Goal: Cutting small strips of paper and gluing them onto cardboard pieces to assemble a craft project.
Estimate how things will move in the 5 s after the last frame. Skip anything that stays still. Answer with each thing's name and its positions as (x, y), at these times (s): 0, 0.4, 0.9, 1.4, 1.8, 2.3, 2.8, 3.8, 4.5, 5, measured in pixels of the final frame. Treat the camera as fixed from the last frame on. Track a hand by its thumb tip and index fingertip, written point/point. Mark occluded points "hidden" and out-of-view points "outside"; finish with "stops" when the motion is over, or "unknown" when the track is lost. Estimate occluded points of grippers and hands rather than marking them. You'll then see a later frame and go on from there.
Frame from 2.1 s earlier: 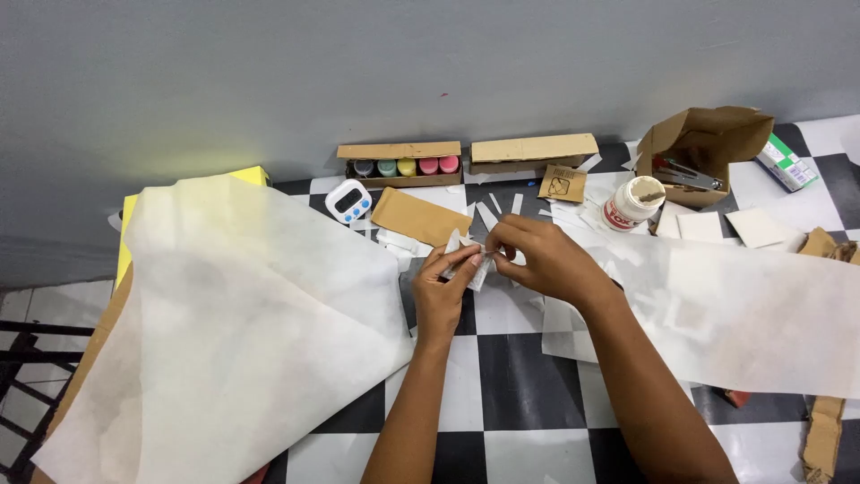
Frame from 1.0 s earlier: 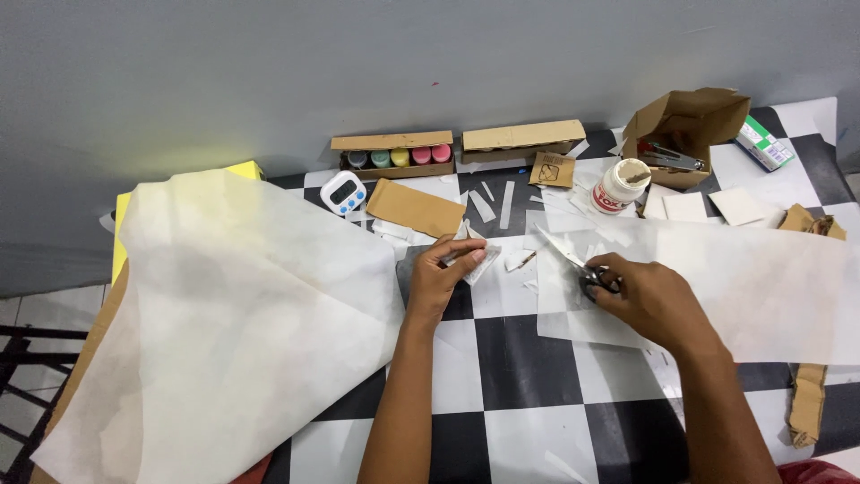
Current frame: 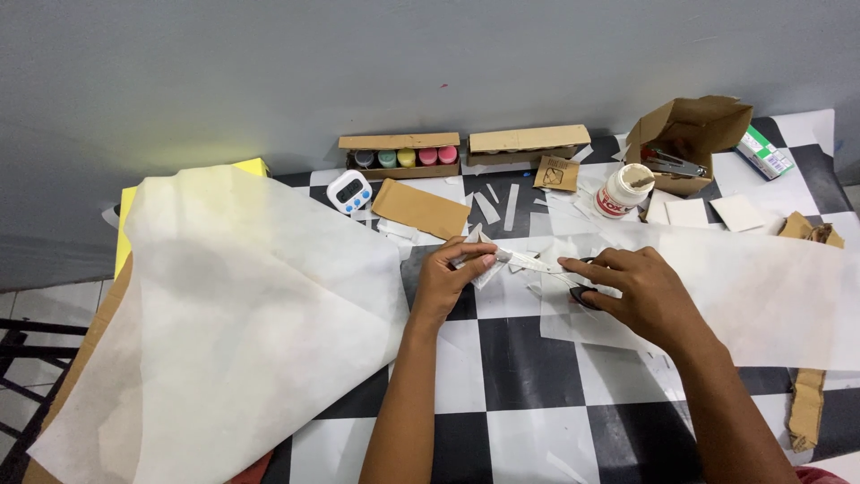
small cardboard square wrapped in white paper: (482, 258) (482, 259) (482, 259) (483, 262) (484, 261) (485, 261) (483, 260) (485, 265) (505, 291) (504, 262)
black-handled scissors: (551, 269) (551, 267) (550, 267) (548, 268) (547, 268) (549, 271) (581, 269) (564, 250) (576, 261) (576, 261)
left hand: (492, 260)/(493, 248) (492, 261)/(493, 248) (494, 261)/(495, 250) (496, 262)/(497, 252) (497, 265)/(497, 254) (498, 265)/(497, 253) (495, 262)/(496, 251) (498, 271)/(499, 259) (516, 305)/(519, 292) (507, 265)/(514, 257)
right hand: (586, 296)/(562, 261) (590, 287)/(561, 259) (593, 282)/(564, 258) (590, 286)/(562, 261) (588, 289)/(565, 263) (588, 288)/(566, 265) (603, 294)/(592, 264) (568, 282)/(562, 265) (523, 287)/(519, 276) (516, 273)/(521, 258)

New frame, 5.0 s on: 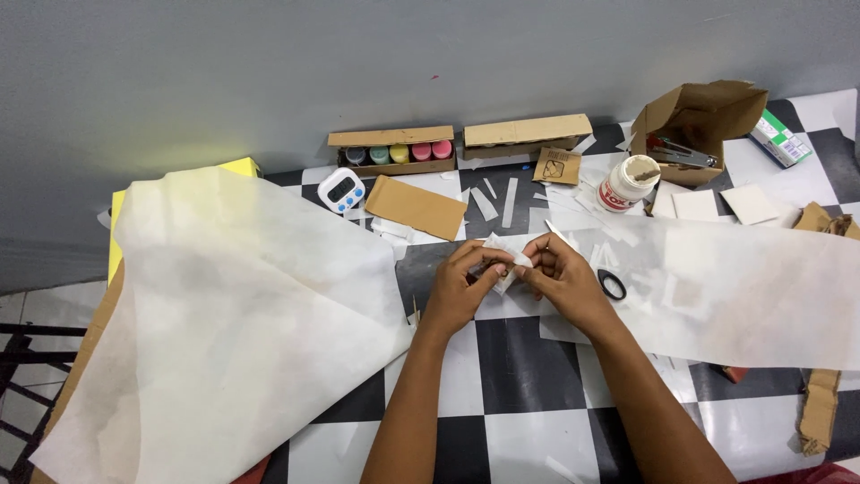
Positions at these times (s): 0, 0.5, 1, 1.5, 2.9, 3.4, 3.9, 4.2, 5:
small cardboard square wrapped in white paper: (503, 262) (496, 271) (491, 274) (491, 278) (486, 272) stops
black-handled scissors: (580, 261) (580, 261) (580, 261) (580, 261) (596, 271) (570, 284) (563, 280) stops
left hand: (505, 267)/(513, 258) (514, 286)/(514, 261) (512, 288)/(512, 265) (515, 290)/(513, 271) (506, 281)/(506, 270) stops
right hand: (516, 273)/(521, 258) (515, 280)/(520, 256) (522, 286)/(518, 269) (518, 287)/(514, 277) (614, 297)/(605, 274) (613, 318)/(592, 277) (601, 303)/(581, 273) stops

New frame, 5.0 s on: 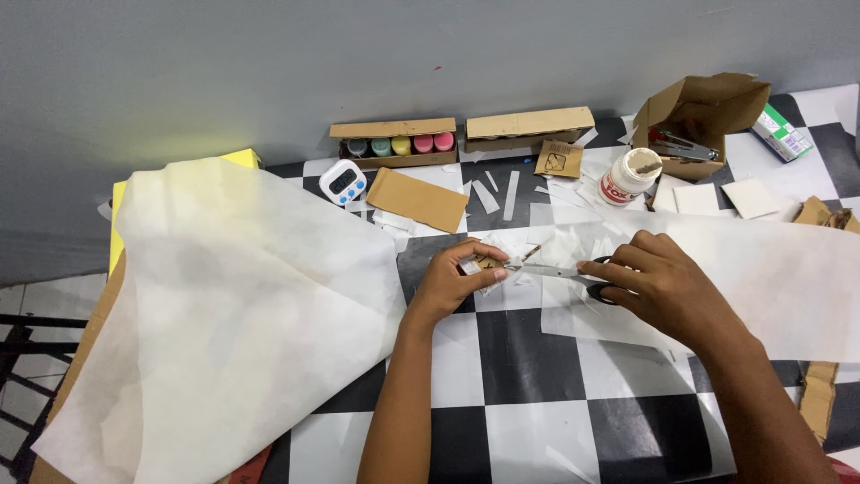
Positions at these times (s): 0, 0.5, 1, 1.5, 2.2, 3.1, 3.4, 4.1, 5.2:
black-handled scissors: (559, 272) (556, 273) (562, 272) (588, 268) stops
wooden glue stick: (648, 167) (648, 167) (648, 167) (648, 167) (649, 163) (641, 153) (629, 159) (628, 159) (636, 158)
left hand: (506, 273)/(506, 262) (506, 273)/(506, 262) (504, 271)/(504, 260) (503, 269)/(504, 258) (503, 266)/(500, 256) (503, 264)/(501, 255) (505, 268)/(503, 252) (506, 268)/(504, 253) (483, 244)/(490, 238)
right hand: (603, 293)/(580, 265) (602, 292)/(578, 265) (600, 293)/(584, 269) (610, 298)/(598, 268) (653, 169)/(655, 156) (657, 151)/(665, 152) (641, 155)/(648, 154) (634, 157)/(640, 151) (644, 156)/(649, 156)

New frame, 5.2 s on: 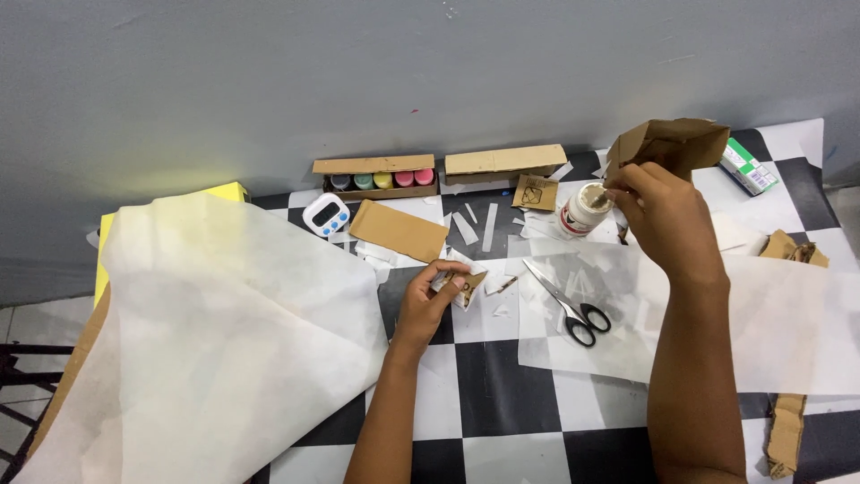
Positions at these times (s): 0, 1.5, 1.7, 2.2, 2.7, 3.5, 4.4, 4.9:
small cardboard square wrapped in white paper: (464, 285) (439, 265) (430, 261) (438, 258) stops
wooden glue stick: (605, 196) (574, 187) (529, 206) (459, 242) (456, 241) (456, 243) (459, 240) (468, 235)
left hand: (461, 278)/(468, 271) (425, 261)/(424, 254) (417, 258)/(422, 251) (424, 259)/(426, 240) (426, 260)/(429, 245) (426, 262)/(431, 246) stops
right hand: (613, 194)/(618, 194) (626, 188)/(625, 176) (579, 211)/(578, 195) (496, 240)/(487, 229) (491, 241)/(483, 231) (494, 239)/(485, 231) (496, 233)/(491, 232) (506, 229)/(501, 228)

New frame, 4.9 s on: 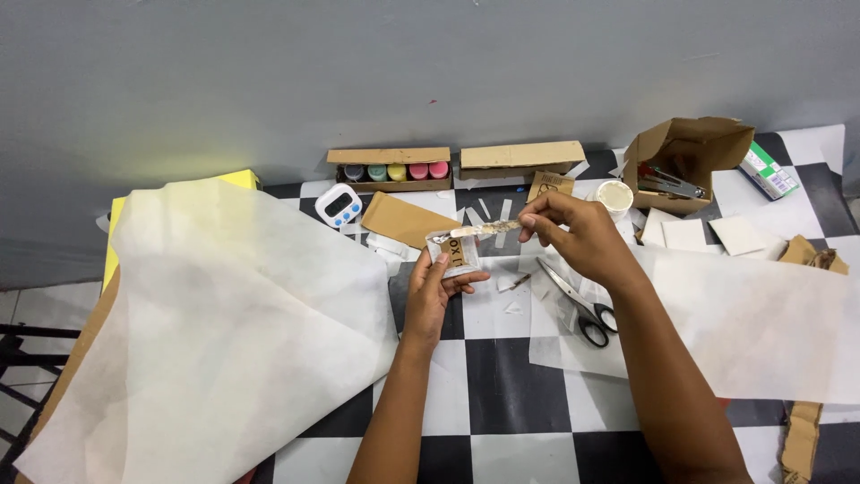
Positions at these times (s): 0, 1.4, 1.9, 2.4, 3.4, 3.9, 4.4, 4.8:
small cardboard square wrapped in white paper: (454, 253) (451, 250) (454, 253) (460, 256) (465, 259) (478, 267) stops
wooden glue stick: (486, 229) (539, 208) (631, 196) (616, 192) (556, 233) (528, 250) stops
left hand: (445, 259)/(445, 236) (466, 262)/(457, 243) (468, 263)/(459, 242) (474, 263)/(466, 247) (478, 267)/(466, 250) (489, 275)/(481, 257) (488, 270)/(481, 255) (491, 270)/(484, 262)
right hand: (527, 223)/(522, 221) (570, 200)/(568, 196) (649, 184)/(650, 178) (621, 192)/(622, 194) (602, 234)/(598, 222) (569, 254)/(564, 246) stops

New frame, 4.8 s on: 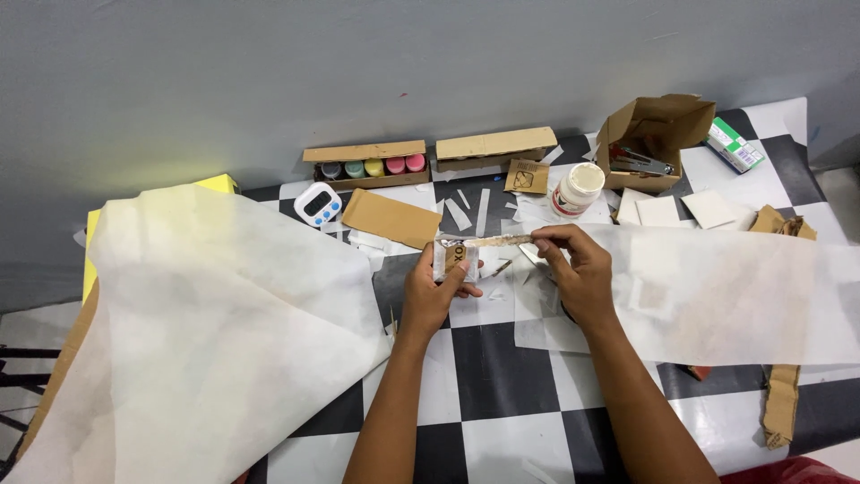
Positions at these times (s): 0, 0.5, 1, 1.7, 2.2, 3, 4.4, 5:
wooden glue stick: (501, 241) (505, 240) (504, 240) (505, 241) (496, 243) (483, 243) (483, 246) (493, 243)
right hand: (540, 239)/(533, 235) (544, 237)/(538, 233) (541, 237)/(536, 232) (541, 238)/(537, 233) (533, 240)/(529, 233) (521, 244)/(516, 237) (522, 243)/(517, 238) (530, 241)/(526, 234)

